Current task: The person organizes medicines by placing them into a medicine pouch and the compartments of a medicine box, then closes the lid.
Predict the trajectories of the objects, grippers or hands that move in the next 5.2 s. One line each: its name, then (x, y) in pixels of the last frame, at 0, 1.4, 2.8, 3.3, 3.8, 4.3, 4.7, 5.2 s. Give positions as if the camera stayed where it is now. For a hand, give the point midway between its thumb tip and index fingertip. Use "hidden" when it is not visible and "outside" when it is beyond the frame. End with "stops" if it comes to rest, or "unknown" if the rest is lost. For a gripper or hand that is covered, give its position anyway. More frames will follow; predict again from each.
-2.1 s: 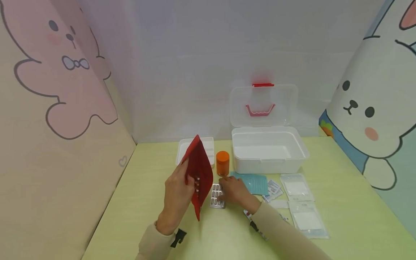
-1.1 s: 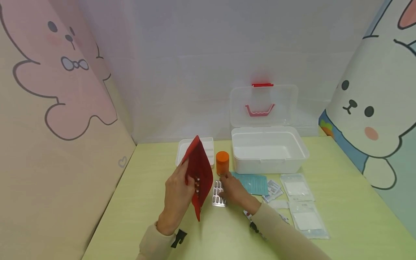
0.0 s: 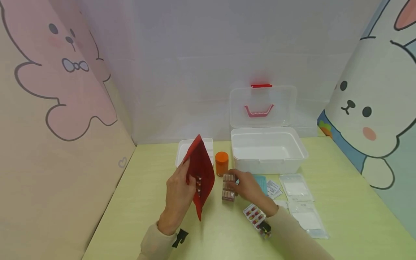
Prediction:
red zipper pouch: (201, 175) (219, 166) (231, 161) (229, 160) (224, 165) (223, 168) stops
blister pack of tan capsules: (229, 187) (231, 158) hidden hidden hidden hidden hidden hidden
left hand: (191, 166) (213, 156) (223, 158) (220, 158) (216, 159) (214, 157) stops
right hand: (226, 178) (234, 150) (225, 168) (222, 171) (221, 166) (244, 161) (256, 174) (256, 203)

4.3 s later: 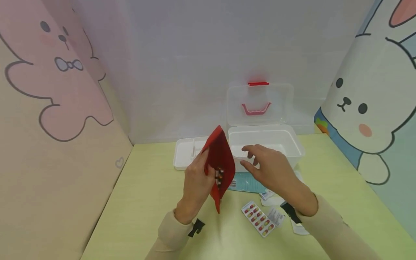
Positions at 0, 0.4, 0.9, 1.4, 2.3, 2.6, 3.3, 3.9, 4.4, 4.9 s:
blister pack of red-yellow capsules: (258, 219) (258, 219) (258, 219) (255, 216) (257, 212) (257, 207) (260, 181) (251, 165) (236, 163) (227, 167)
right hand: (242, 159) (253, 172) (254, 201) (252, 211) (251, 204) (253, 195) (260, 170) (253, 154) (236, 152) (225, 157)

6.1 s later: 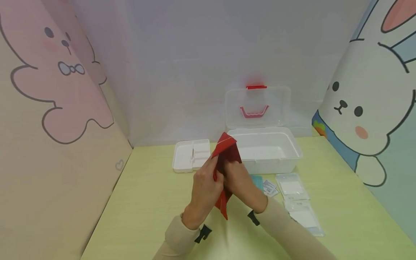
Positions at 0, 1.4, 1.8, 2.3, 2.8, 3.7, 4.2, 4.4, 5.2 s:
red zipper pouch: (226, 160) (221, 170) (209, 172) (206, 172) stops
teal flat packet: (257, 182) (257, 182) (257, 182) (257, 182) (234, 182) (235, 178) (230, 179) (229, 181) (237, 167)
left hand: (220, 164) (213, 163) (200, 162) (197, 164) stops
right hand: (219, 168) (223, 158) (235, 162) (238, 181) (242, 187) (241, 187) (239, 186) (240, 184) (253, 167)

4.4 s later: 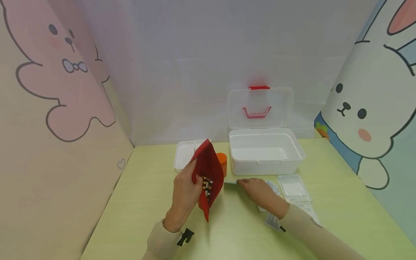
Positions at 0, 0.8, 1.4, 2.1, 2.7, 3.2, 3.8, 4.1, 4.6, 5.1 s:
red zipper pouch: (209, 175) (209, 175) (212, 172) (213, 168) (214, 167) (218, 171) (220, 171) (219, 171) (217, 172) (214, 174)
teal flat packet: (236, 184) (248, 170) (254, 158) (233, 169) (227, 168) (223, 170) (221, 168) (220, 168) (217, 167) (214, 173)
left hand: (199, 167) (200, 167) (202, 164) (207, 162) (212, 163) (214, 163) (216, 165) (215, 166) (212, 166) (206, 165)
right hand: (242, 185) (256, 168) (261, 155) (237, 162) (230, 160) (223, 166) (222, 175) (221, 177) (217, 175) (224, 165)

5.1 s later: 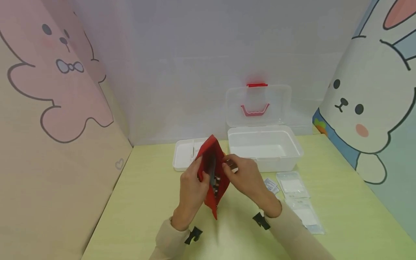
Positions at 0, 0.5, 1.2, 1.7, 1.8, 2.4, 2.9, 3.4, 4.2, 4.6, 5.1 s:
red zipper pouch: (213, 173) (202, 171) (197, 172) (197, 173) (197, 174) (197, 174) (198, 173) (203, 171) (216, 178) (217, 182) (220, 182)
teal flat packet: (213, 172) (200, 170) (195, 170) (194, 171) (194, 171) (195, 171) (196, 171) (201, 169) (214, 184) (221, 189) (227, 191)
orange pill bottle: (221, 161) (221, 161) (221, 161) (219, 164) (219, 163) (219, 160) (226, 150) (230, 144) (222, 157) (221, 167) (223, 171)
left hand: (204, 164) (192, 162) (186, 164) (187, 165) (187, 165) (187, 164) (188, 164) (193, 162) (206, 163) (210, 165) (215, 167)
right hand: (223, 163) (239, 151) (216, 154) (213, 160) (213, 160) (215, 157) (222, 147) (230, 141) (221, 151) (217, 160) (218, 158)

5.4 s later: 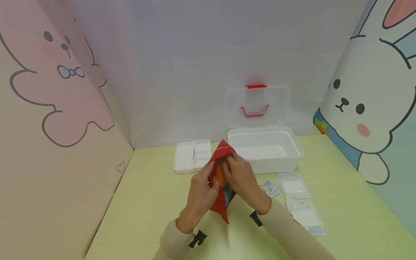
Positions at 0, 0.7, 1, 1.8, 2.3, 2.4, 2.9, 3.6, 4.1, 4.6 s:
red zipper pouch: (220, 186) (223, 190) (222, 190) (232, 194) (234, 197) (234, 197) (240, 181) (248, 156) (247, 157) (246, 158)
teal flat packet: (228, 194) (231, 196) (230, 196) (238, 199) (240, 210) (239, 210) (241, 198) (248, 168) (251, 166) (252, 163)
orange pill bottle: (220, 174) (223, 178) (223, 177) (232, 184) (240, 188) (239, 190) (246, 179) (252, 158) stops
left hand: (217, 169) (219, 172) (217, 171) (223, 175) (227, 180) (228, 180) (220, 172) (211, 169) (214, 169) (214, 165)
right hand: (221, 161) (227, 164) (227, 162) (238, 162) (243, 162) (245, 162) (260, 143) (283, 130) stops

